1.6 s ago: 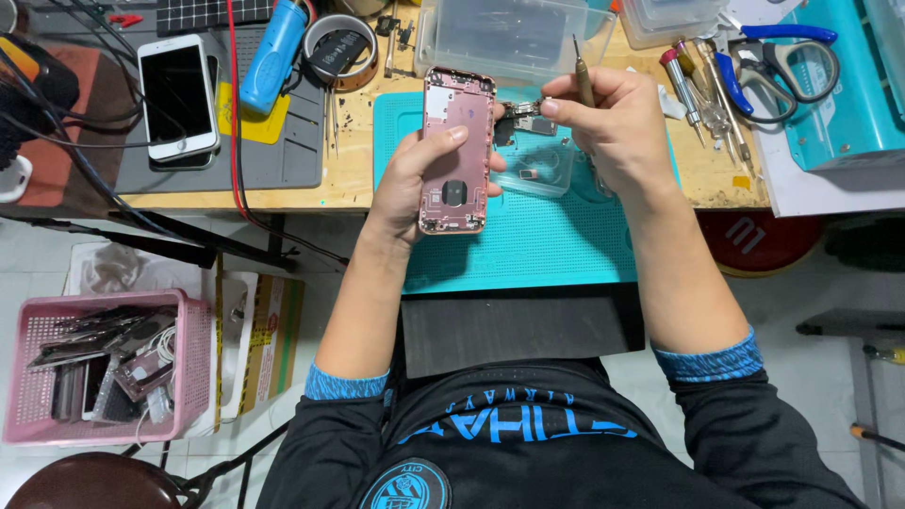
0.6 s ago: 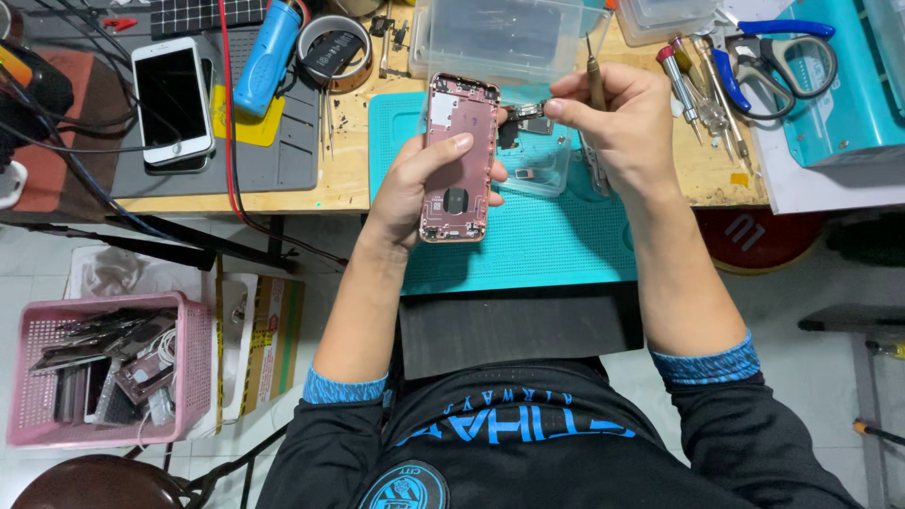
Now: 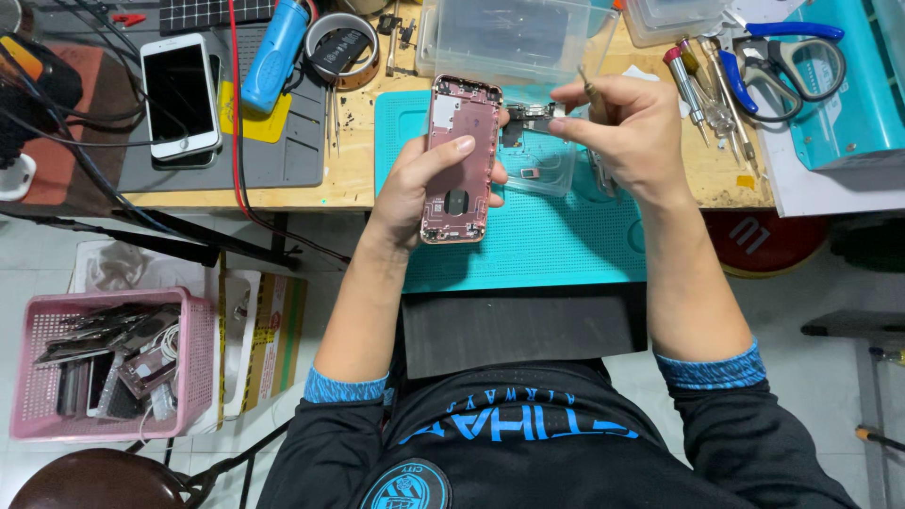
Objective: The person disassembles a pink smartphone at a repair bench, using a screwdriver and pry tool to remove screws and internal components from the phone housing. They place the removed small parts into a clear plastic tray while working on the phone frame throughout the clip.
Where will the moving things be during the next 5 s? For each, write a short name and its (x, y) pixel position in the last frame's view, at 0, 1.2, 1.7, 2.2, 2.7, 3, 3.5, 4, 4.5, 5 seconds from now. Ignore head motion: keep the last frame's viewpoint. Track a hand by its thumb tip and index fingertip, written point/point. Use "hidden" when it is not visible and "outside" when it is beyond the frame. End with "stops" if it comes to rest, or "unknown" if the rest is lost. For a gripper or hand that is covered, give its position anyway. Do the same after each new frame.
pink phone housing: (460, 160) (497, 173) (499, 180) (495, 179) (491, 179) (490, 180) (487, 190) stops
bronze precision screwdriver: (598, 107) (568, 117) (564, 116) (558, 124) (549, 126) (550, 127) (541, 137) (548, 135) (537, 141) (537, 146)
charging port flex cable assembly: (529, 117) (492, 116) (489, 120) (487, 122) (482, 124) (482, 125) (477, 131) stops
left hand: (465, 140)/(499, 120) (499, 152)/(508, 105) (502, 157)/(507, 105) (496, 154)/(507, 107) (494, 153)/(497, 119) (499, 159)/(500, 125) (489, 133)/(495, 134) (484, 129)/(488, 127) (482, 126)/(481, 130) (482, 127)/(482, 121)
right hand: (557, 124)/(561, 98) (528, 119)/(530, 96) (522, 125)/(526, 104) (519, 130)/(524, 109) (513, 131)/(516, 108) (514, 133)/(518, 107) (510, 144)/(507, 118) (509, 137)/(517, 115) stops

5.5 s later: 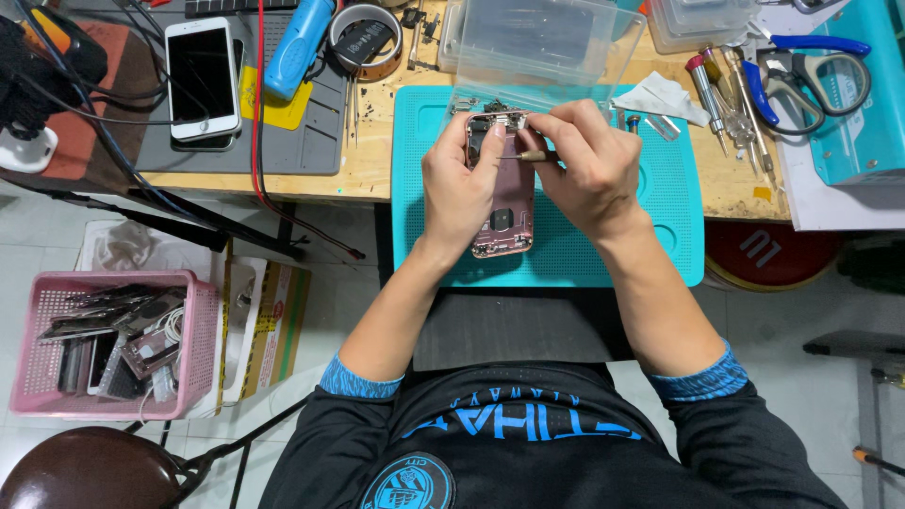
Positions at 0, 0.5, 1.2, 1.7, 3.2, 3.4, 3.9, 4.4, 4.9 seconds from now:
bronze precision screwdriver: (547, 156) (547, 159) (537, 158) (537, 153) (571, 109) (571, 111) (569, 121) (565, 130) (548, 139)

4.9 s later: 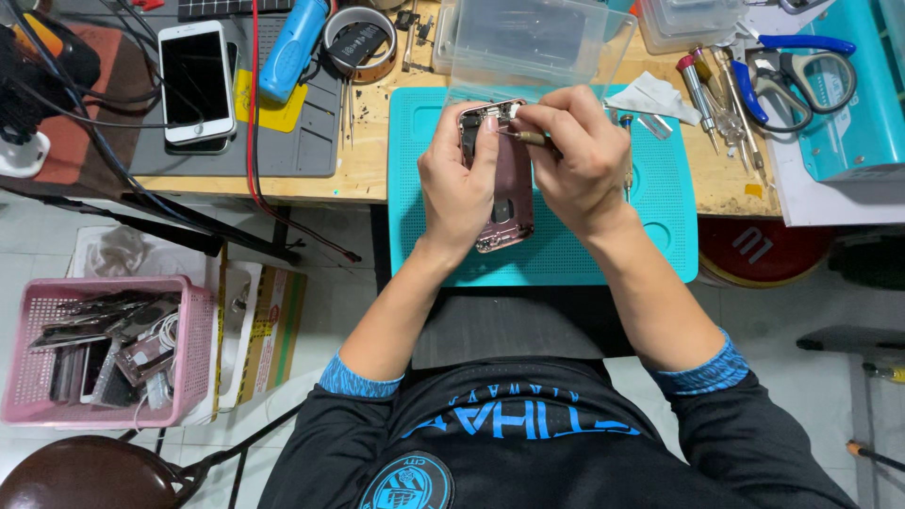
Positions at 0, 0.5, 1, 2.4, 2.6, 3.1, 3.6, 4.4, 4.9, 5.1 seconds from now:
pink phone housing: (499, 175) (495, 177) (495, 183) (500, 200) (500, 203) (517, 212) (523, 217) (502, 189) (506, 186) (507, 184)
bronze precision screwdriver: (542, 139) (552, 130) (555, 128) (570, 141) (566, 138) (567, 133) (572, 132) (566, 138) (553, 132) (552, 134)
charging port flex cable assembly: (485, 117) (485, 120) (485, 125) (513, 144) (513, 143) (514, 150) (518, 154) (513, 136) (515, 131) (517, 130)
left hand: (494, 118)/(489, 112) (492, 120)/(489, 127) (494, 128)/(492, 121) (498, 136)/(500, 151) (499, 136)/(497, 157) (491, 154)/(512, 153) (486, 153)/(520, 147) (498, 144)/(495, 150) (504, 140)/(498, 145) (506, 138)/(498, 146)
right hand: (526, 125)/(525, 110) (523, 119)/(528, 100) (517, 129)/(522, 108) (535, 155)/(556, 152) (532, 158)/(544, 145) (539, 149)/(539, 145) (545, 148)/(543, 146) (530, 147)/(547, 150) (523, 145)/(526, 135) (527, 147)/(526, 132)

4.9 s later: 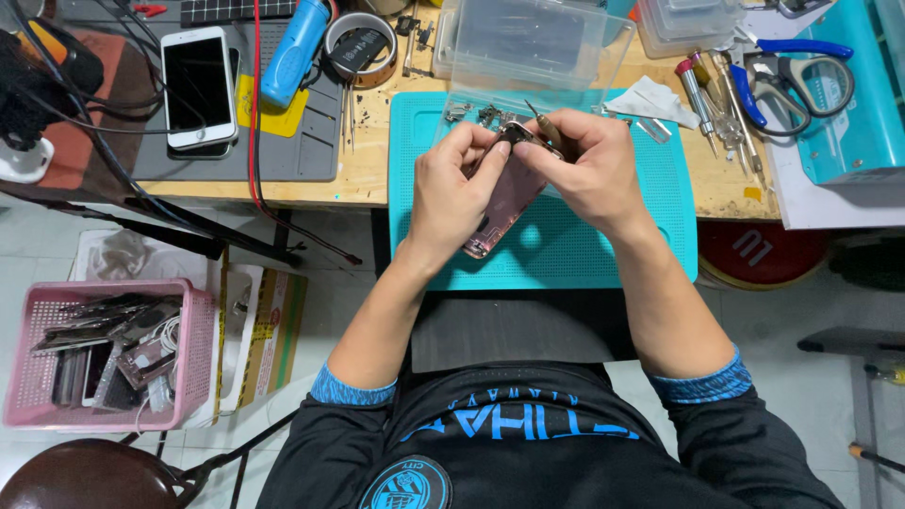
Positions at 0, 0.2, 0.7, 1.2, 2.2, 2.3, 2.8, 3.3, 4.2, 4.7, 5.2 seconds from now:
pink phone housing: (506, 189) (507, 188) (499, 193) (494, 185) (494, 182) (492, 181) (492, 179) (499, 187) (546, 188) (541, 192) (539, 195)
bronze precision screwdriver: (553, 136) (552, 138) (537, 144) (546, 130) (549, 135) (549, 132) (551, 129) (559, 124) (563, 125) (556, 135) (549, 135)
left hand: (504, 144)/(498, 148) (506, 142)/(498, 149) (504, 140)/(492, 151) (497, 130)/(483, 144) (503, 128)/(492, 134) (499, 125)/(489, 133) (496, 121)/(484, 131) (497, 124)/(495, 127) (510, 141)/(520, 138) (515, 140)/(510, 134) (512, 142)/(499, 146)
right hand: (523, 149)/(526, 139) (527, 151)/(526, 135) (518, 158)/(524, 133) (525, 140)/(523, 132) (522, 142)/(523, 132) (522, 142)/(522, 133) (523, 147)/(524, 127) (530, 138)/(533, 120) (537, 133)/(540, 132) (530, 134)/(542, 141) (526, 137)/(540, 143)

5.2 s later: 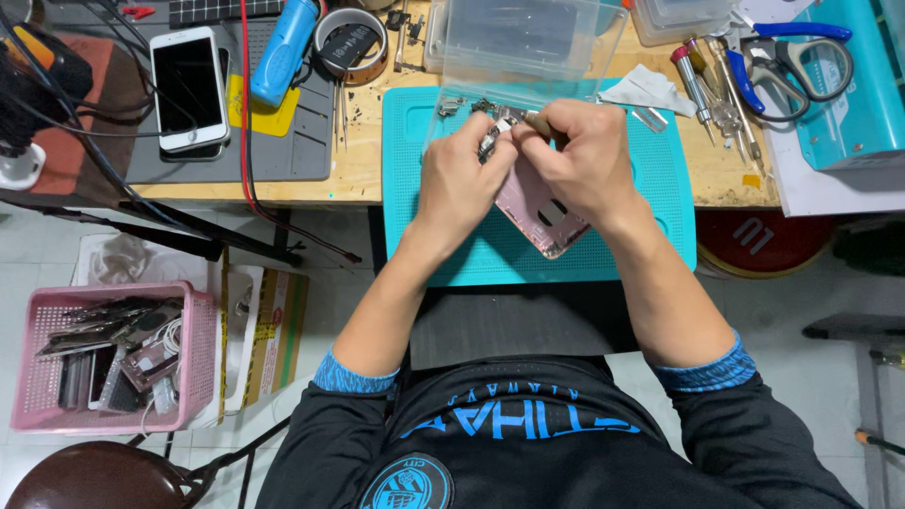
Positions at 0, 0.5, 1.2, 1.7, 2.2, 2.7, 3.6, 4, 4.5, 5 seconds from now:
pink phone housing: (536, 188) (460, 82) (473, 101) (473, 110) (466, 108) (467, 102) (549, 138) (564, 130) (566, 132) (560, 139)
bronze precision screwdriver: (544, 127) (607, 112) (609, 129) (634, 103) (608, 123) (609, 118) (589, 107) (589, 126) (594, 125) (603, 117)
charging port flex cable assembly: (495, 134) (418, 115) (449, 135) (455, 143) (441, 140) (444, 139) (505, 159) stops
left hand: (507, 135)/(494, 140) (405, 86)/(422, 75) (444, 125)/(431, 79) (432, 127)/(435, 85) (424, 124)/(411, 80) (432, 127)/(453, 111) (497, 152)/(506, 88) (505, 162)/(513, 87) (503, 165)/(513, 92) (505, 155)/(513, 98)
right hand: (520, 130)/(535, 135) (595, 115)/(597, 102) (612, 132)/(599, 130) (631, 109)/(611, 104) (587, 139)/(593, 122) (588, 135)/(595, 117) (558, 118)/(569, 99) (556, 137)/(564, 120) (568, 137)/(573, 114) (577, 125)/(595, 101)

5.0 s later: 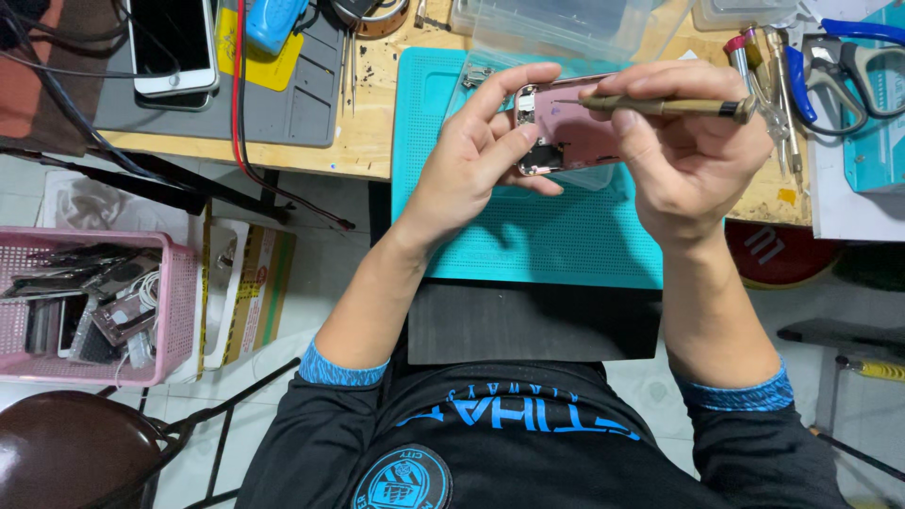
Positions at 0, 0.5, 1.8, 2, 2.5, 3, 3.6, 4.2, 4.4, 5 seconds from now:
pink phone housing: (597, 122) (469, 27) (472, 32) (468, 41) (452, 50) (449, 53) (447, 47) (448, 51) (463, 57) (469, 57)
bronze precision screwdriver: (656, 105) (705, 57) (600, 83) (600, 87) (596, 102) (613, 97) (597, 112) (613, 94) (616, 89) (649, 86)
charging port flex cable assembly: (534, 144) (437, 80) (442, 85) (439, 90) (427, 99) (428, 100) (426, 96) (427, 101) (437, 102) (445, 104)
left hand: (534, 133)/(550, 68) (427, 68)/outside (431, 81)/(399, 9) (427, 85)/(396, 16) (412, 97)/(381, 39) (412, 96)/(381, 41) (408, 93)/(375, 34) (410, 99)/(378, 41) (421, 101)/(392, 44) (431, 100)/(402, 42)
right hand: (623, 110)/(650, 85) (692, 49)/(688, 53) (584, 92)/(586, 96) (582, 97)/(584, 101) (580, 113)/(582, 116) (604, 109)/(607, 103) (589, 116)/(598, 111) (597, 107)/(603, 94) (600, 104)/(606, 90) (663, 57)/(626, 98)

